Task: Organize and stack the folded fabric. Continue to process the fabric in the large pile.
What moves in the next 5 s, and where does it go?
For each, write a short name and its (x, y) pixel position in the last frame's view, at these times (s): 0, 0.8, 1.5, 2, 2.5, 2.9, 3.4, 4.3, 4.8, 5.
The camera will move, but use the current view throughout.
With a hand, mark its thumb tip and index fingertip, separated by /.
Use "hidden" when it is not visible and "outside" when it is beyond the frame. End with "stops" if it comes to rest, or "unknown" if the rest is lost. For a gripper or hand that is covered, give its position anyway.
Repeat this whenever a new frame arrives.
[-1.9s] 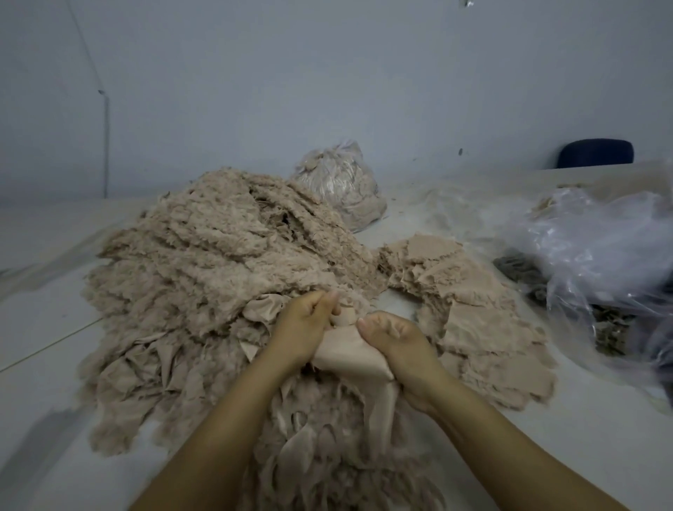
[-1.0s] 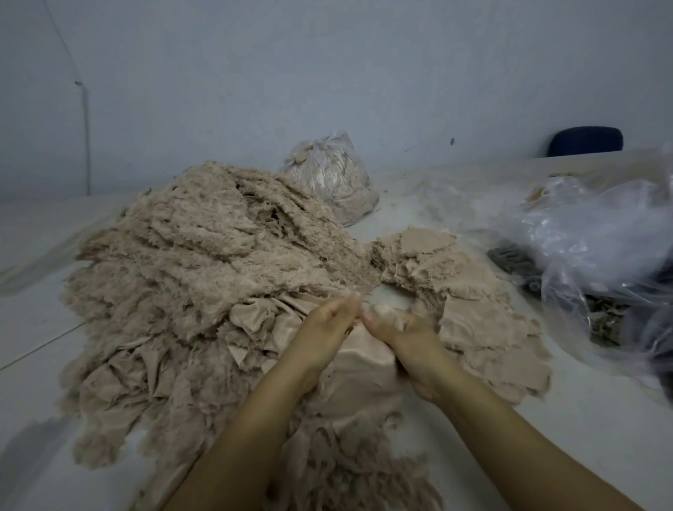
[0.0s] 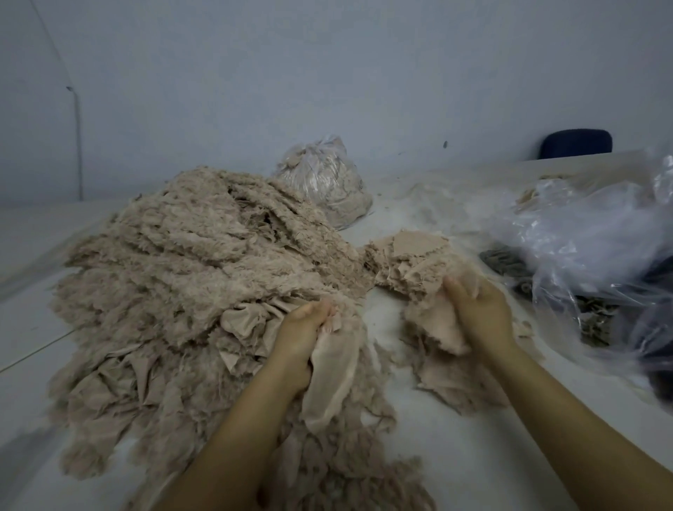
beige fabric piece: (442, 316) (459, 300) hidden hidden hidden hidden hidden hidden hidden hidden
beige triangular fabric piece: (332, 369) (379, 358) (454, 309) stops
frayed beige fabric scrap: (282, 468) (282, 468) (282, 468) (278, 474) (317, 399) (320, 457) (313, 454) hidden hidden hidden
beige fabric piece: hidden hidden hidden hidden hidden hidden hidden (355, 348) (363, 375) (365, 355)
left hand: (329, 302)/(335, 315) (329, 304)/(336, 325) (309, 336)/(318, 332) (293, 411)/(303, 402) (298, 387)/(292, 395) (297, 430)/(306, 416) (284, 420)/(298, 425) (351, 339)/(350, 324) (342, 337)/(340, 340) (305, 305)/(300, 316)
right hand: (447, 274)/(452, 277) (394, 313)/(387, 324) (352, 363)/(350, 368) (283, 445)/(296, 433) (360, 386)/(370, 396) (337, 406)/(338, 412) (328, 412)/(333, 416) (347, 314)/(345, 314) (345, 316)/(326, 339) (369, 311)/(373, 314)

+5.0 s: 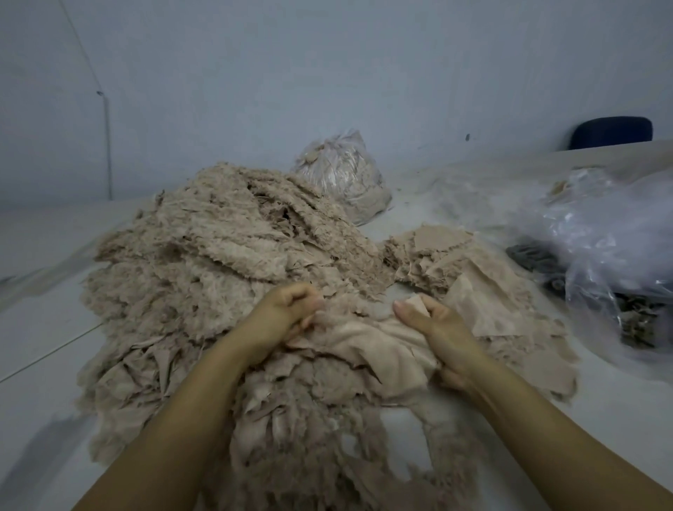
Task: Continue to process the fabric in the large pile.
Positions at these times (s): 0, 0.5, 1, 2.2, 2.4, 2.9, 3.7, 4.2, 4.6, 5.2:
beige fabric piece: (387, 351) (421, 337) (395, 344) (462, 293) (479, 292) (479, 292) hidden hidden hidden hidden
beige triangular fabric piece: hidden (339, 396) (356, 387) (368, 380) (389, 373) (387, 345) (468, 298) (487, 300) stops
left hand: (325, 299)/(320, 311) (372, 335)/(371, 346) (376, 310)/(371, 322) (373, 325)/(370, 316) (381, 319)/(376, 310) (348, 309)/(345, 327) (358, 304)/(337, 276) (370, 292)/(375, 295) (357, 309)/(357, 274) (341, 317)/(340, 320)
right hand: (391, 306)/(395, 309) (399, 315)/(418, 295) (390, 315)/(391, 319) (455, 264)/(456, 265) (362, 334)/(369, 342) (385, 322)/(398, 315) (489, 266)/(486, 248) (357, 317)/(366, 309) (391, 320)/(402, 324) (387, 318)/(385, 313)

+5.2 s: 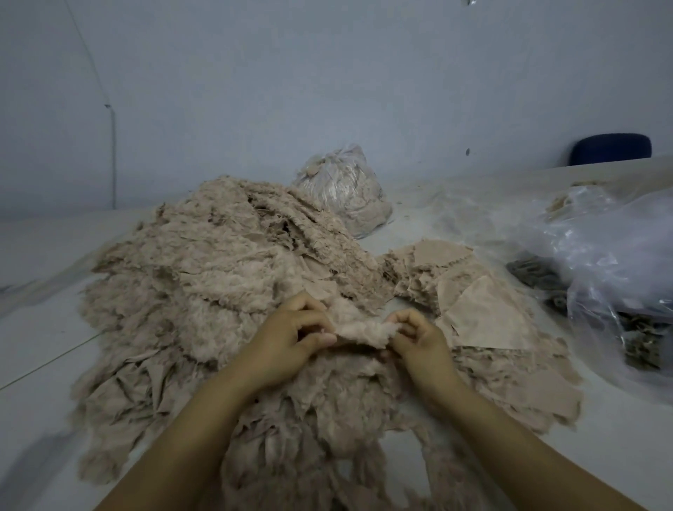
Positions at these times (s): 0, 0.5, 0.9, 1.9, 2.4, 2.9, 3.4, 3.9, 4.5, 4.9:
beige fabric piece: hidden hidden hidden (347, 335) (325, 311) (326, 300) (356, 298) (384, 318) (385, 361) (393, 368)
left hand: (338, 334)/(337, 338) (358, 374)/(359, 379) (289, 340)/(307, 326) (348, 288)/(353, 304) (309, 248)/(321, 262) (325, 250)/(334, 258) (341, 247)/(353, 259) (331, 262)/(341, 283) (355, 273)/(366, 311) (372, 305)/(379, 324)
right hand: (385, 335)/(382, 330) (373, 342)/(378, 323) (382, 346)/(390, 362) (372, 360)/(377, 366) (375, 345)/(384, 355) (343, 346)/(350, 318) (385, 282)/(351, 297) (391, 292)/(380, 294) (368, 311)/(362, 328) (373, 308)/(359, 336)

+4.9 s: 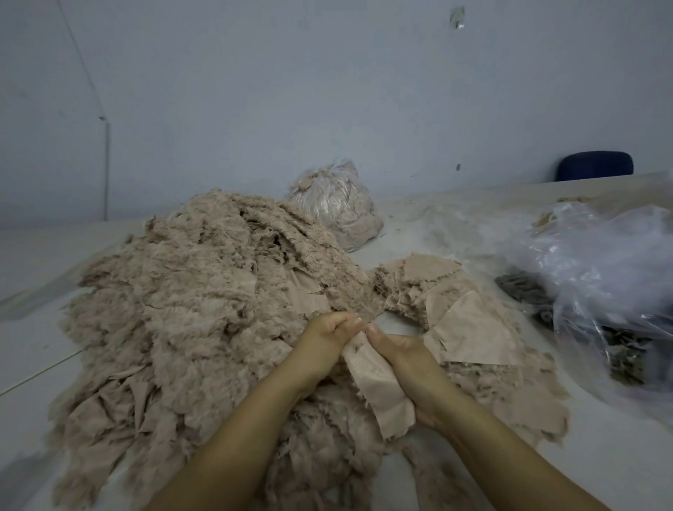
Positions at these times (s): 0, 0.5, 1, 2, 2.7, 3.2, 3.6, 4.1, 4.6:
beige fabric piece: (379, 385) (380, 326) (455, 313) (465, 321) (465, 321) (465, 321) (465, 321) (465, 321) hidden
beige fabric piece: hidden hidden hidden (365, 437) (399, 402) (415, 376) (421, 351) (387, 338) (444, 314)
left hand: (361, 319)/(367, 338) (400, 335)/(390, 349) (361, 379)/(360, 375) (358, 363)/(352, 375) (305, 340)/(317, 343) (329, 344)/(344, 342) (357, 377)/(357, 390) (397, 382)/(402, 367) (354, 344)/(358, 358)
right hand: (361, 322)/(347, 351) (394, 294)/(380, 301) (459, 296)/(474, 280) (360, 385)/(362, 394) (425, 348)/(411, 361) (441, 322)/(428, 334) (454, 308)/(439, 318) (408, 316)/(392, 313) (426, 293)/(428, 286)

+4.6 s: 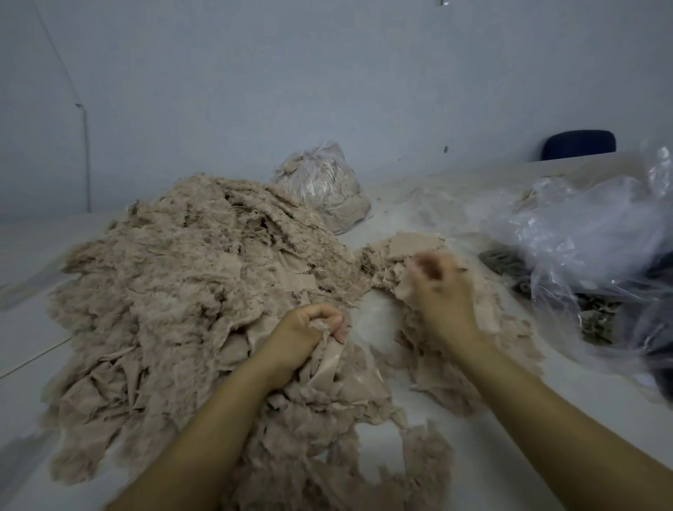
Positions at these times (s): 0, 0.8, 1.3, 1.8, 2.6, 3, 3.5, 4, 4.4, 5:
beige fabric piece: hidden (363, 402) (352, 386) (351, 400) (345, 386) (379, 366) (345, 356) (325, 333) (328, 331) (331, 308)
left hand: (339, 317)/(343, 329) (334, 313)/(312, 333) (346, 346)/(337, 344) (350, 335)/(356, 324) (333, 328)/(340, 327) (327, 312)/(332, 319) (353, 312)/(353, 326) (311, 290)/(314, 311) (307, 289)/(311, 307) (307, 290)/(319, 293)
right hand: (407, 265)/(410, 259) (369, 299)/(367, 315) (358, 346)/(378, 357) (361, 354)/(362, 356) (347, 359)/(366, 352) (377, 320)/(390, 320) (350, 336)/(349, 345) (359, 368)/(355, 378) (339, 374)/(345, 391) (326, 377)/(326, 388)

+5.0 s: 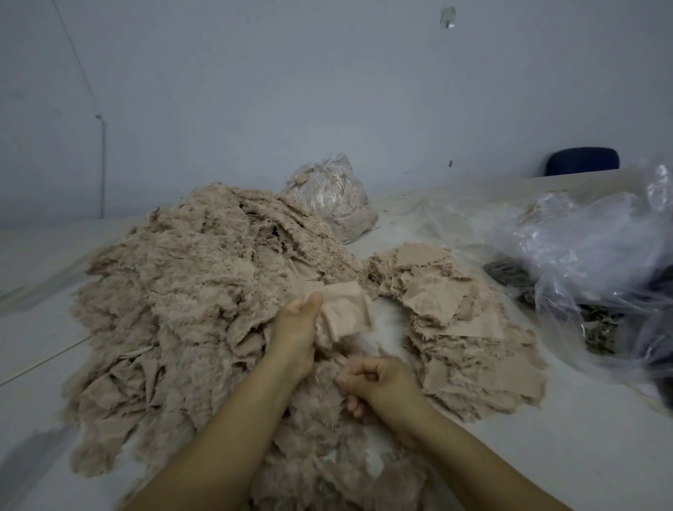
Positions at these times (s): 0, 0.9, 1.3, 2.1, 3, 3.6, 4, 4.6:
beige fabric piece: (342, 312) (446, 290) (437, 300) (437, 300) (437, 300) hidden hidden hidden
frayed beige fabric strip: hidden hidden (356, 376) (353, 406) (384, 351) (453, 294) (462, 320) (445, 361)
left hand: (319, 294)/(331, 298) (360, 339)/(358, 335) (352, 387)/(348, 361) (342, 422)/(299, 410) (372, 329)/(376, 320) (425, 301)/(433, 284) (443, 304)/(452, 294) (391, 408)/(394, 392)
right hand: (336, 378)/(338, 388) (471, 266)/(486, 266) (357, 369)/(372, 374) (358, 416)/(366, 427) (401, 314)/(399, 321) (468, 298)/(478, 285) (459, 327)/(463, 300) (449, 349)/(433, 330)

